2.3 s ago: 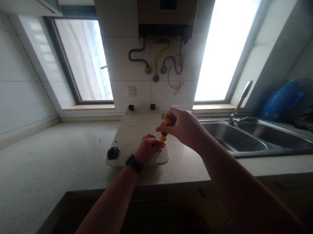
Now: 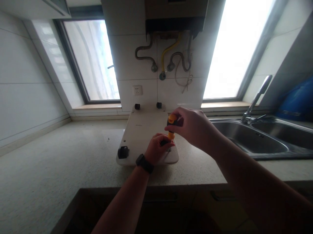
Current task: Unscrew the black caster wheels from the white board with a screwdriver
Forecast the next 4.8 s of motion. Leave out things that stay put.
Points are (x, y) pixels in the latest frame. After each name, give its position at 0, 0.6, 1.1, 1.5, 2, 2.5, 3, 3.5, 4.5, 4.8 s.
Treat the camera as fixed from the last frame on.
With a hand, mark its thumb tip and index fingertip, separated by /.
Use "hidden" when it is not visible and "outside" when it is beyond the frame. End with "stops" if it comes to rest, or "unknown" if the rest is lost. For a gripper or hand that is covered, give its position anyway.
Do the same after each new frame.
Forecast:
left hand: (174, 144)/(173, 142) (174, 143)/(174, 144) (177, 146)/(169, 146) (174, 143)/(174, 144) (175, 146)/(168, 146) (174, 145)/(172, 142) (175, 144)/(178, 143) (177, 148)/(171, 147) stops
right hand: (166, 128)/(171, 119) (166, 129)/(168, 120) (164, 135)/(165, 121) (170, 129)/(164, 115) (162, 133)/(165, 126) (165, 125)/(180, 120) (172, 126)/(168, 115) (165, 133)/(174, 124) (171, 128)/(166, 116) (170, 128)/(168, 117)

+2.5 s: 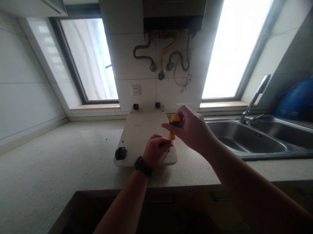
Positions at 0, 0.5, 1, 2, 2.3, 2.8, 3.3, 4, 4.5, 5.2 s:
right hand: (163, 126)/(179, 120) (170, 127)/(166, 115) (163, 133)/(173, 124) (169, 129)/(164, 116) (168, 128)/(166, 117) (169, 128)/(162, 114) (168, 125)/(158, 114) (167, 127)/(167, 115) (165, 126)/(166, 116) (167, 124)/(166, 115)

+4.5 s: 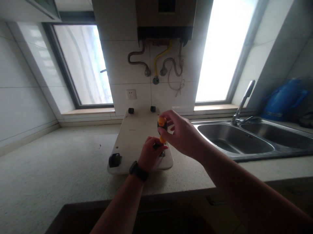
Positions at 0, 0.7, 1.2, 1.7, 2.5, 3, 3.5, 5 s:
yellow and black screwdriver: (162, 133) (168, 135) (164, 135) (167, 136) (167, 136) (183, 118) (192, 118) hidden
small metal screw: hidden hidden hidden hidden hidden (163, 142) (162, 142) (100, 144)
left hand: (166, 146)/(163, 145) (168, 146)/(167, 146) (166, 146)/(163, 145) (165, 147)/(169, 145) (167, 147)/(166, 146) (162, 143)/(165, 143) (161, 142)/(161, 138) (103, 141)/(100, 142)
right hand: (158, 130)/(160, 120) (160, 129)/(159, 119) (161, 134)/(158, 121) (168, 134)/(157, 121) (163, 136)/(163, 122) (188, 106)/(194, 99) (204, 104)/(206, 101) (165, 144)/(166, 135)

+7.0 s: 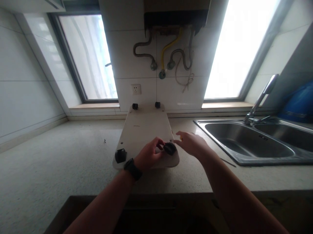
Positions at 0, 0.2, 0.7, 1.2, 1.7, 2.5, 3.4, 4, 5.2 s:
yellow and black screwdriver: hidden (207, 112) (175, 124) (165, 130) (164, 128) (158, 129) (161, 128) (163, 127) (164, 127)
left hand: (167, 152)/(165, 146) (168, 155)/(164, 145) (169, 153)/(167, 139) (162, 150)/(165, 141) (165, 151)/(166, 142) (169, 152)/(165, 145) (170, 152)/(165, 144) (170, 152)/(167, 144) (167, 140)/(168, 139)
right hand: (176, 138)/(177, 133) (200, 115)/(200, 104) (178, 117)/(181, 107) (163, 127)/(161, 118) (162, 124)/(161, 114) (157, 127)/(154, 118) (159, 125)/(157, 116) (158, 120)/(162, 113) (157, 122)/(159, 113)

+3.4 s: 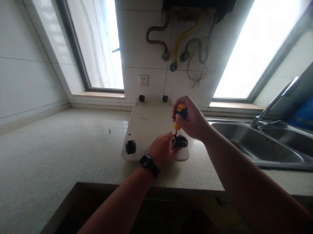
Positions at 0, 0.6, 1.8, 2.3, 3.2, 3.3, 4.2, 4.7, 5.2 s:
left hand: (181, 148)/(176, 140) (181, 148)/(178, 139) (179, 135)/(179, 134) (180, 134)/(177, 135) (178, 134)/(175, 134) (178, 134)/(175, 134) (180, 135)/(175, 135) (178, 133)/(179, 131) (178, 134)/(176, 133)
right hand: (176, 118)/(175, 108) (175, 113)/(180, 106) (175, 115)/(176, 105) (171, 119)/(176, 104) (185, 138)/(178, 141) (187, 138)/(178, 138) (165, 111)/(173, 107) (174, 108)/(173, 101) (175, 111)/(169, 103)

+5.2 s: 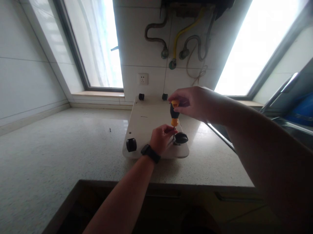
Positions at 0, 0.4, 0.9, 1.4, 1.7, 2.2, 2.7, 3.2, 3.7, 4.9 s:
yellow and black screwdriver: (175, 118) (175, 118) (176, 118) (172, 118) (178, 119) (182, 120) (179, 120) (180, 119) (181, 120) (175, 120)
right hand: (174, 109)/(169, 101) (169, 116)/(174, 104) (171, 112)/(168, 104) (168, 113)/(170, 102) (171, 112)/(172, 105) (175, 112)/(175, 105) (178, 117)/(175, 108) (181, 114)/(176, 108) (176, 116)/(183, 110) (172, 116)/(169, 106)

